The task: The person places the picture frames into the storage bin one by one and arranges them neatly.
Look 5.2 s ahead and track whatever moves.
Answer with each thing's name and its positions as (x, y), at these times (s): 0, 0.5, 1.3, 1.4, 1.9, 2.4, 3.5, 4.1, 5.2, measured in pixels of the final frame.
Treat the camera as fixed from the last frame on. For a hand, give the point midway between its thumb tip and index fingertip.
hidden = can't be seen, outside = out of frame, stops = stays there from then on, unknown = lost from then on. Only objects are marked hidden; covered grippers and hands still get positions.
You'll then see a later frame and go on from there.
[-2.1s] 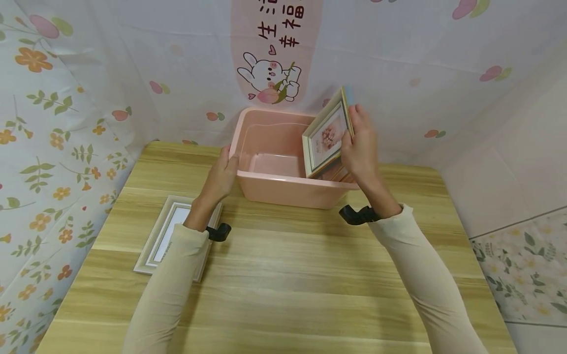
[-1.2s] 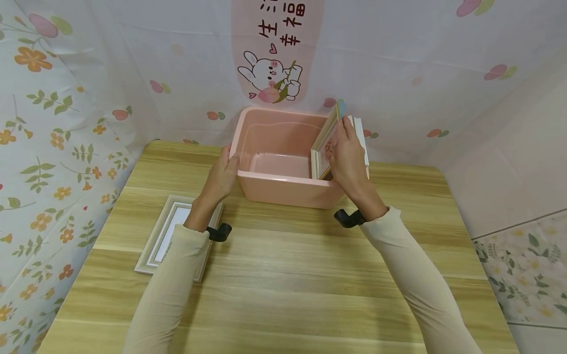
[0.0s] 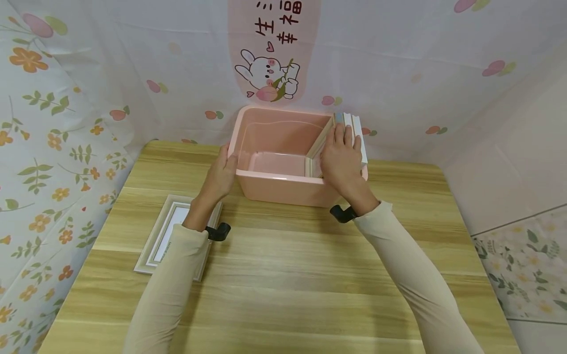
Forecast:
cream picture frame with flower vase picture: (176, 236) (176, 236) (176, 236) (176, 236) (176, 236) (179, 237) (181, 233) (181, 212) (183, 199)
left hand: (237, 146) (237, 146) (237, 147) (237, 146) (210, 172) (190, 206) (180, 197) (176, 174) (171, 159)
right hand: (334, 137) (351, 144) (359, 157) stops

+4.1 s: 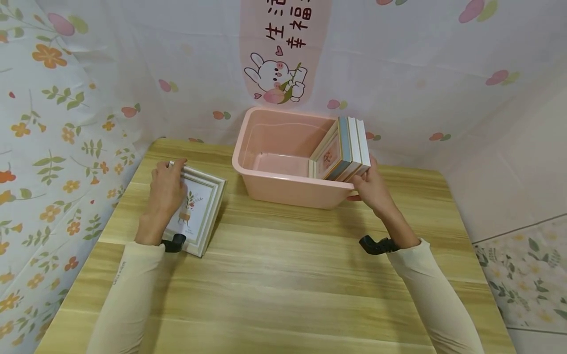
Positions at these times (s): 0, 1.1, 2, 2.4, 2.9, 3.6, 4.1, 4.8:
cream picture frame with flower vase picture: (189, 207) (191, 194) (190, 164) (189, 138) (203, 119) (240, 99) (260, 106) (282, 115)
left hand: (183, 171) (180, 157) (172, 117) (159, 82) (174, 57) (215, 40) (245, 54) (285, 70)

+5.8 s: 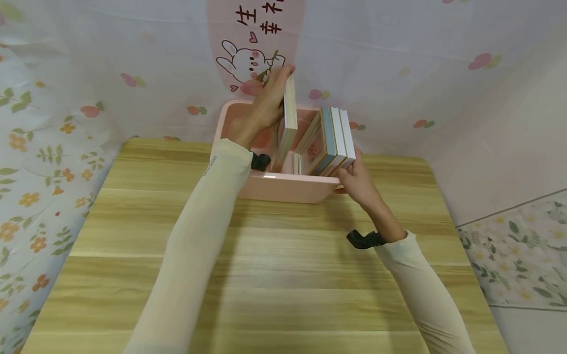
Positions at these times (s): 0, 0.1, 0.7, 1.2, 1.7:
cream picture frame with flower vase picture: (286, 126) (289, 127) (299, 134) (307, 140) (311, 145)
left hand: (294, 80) (298, 83) (307, 94) (321, 102) (327, 110)

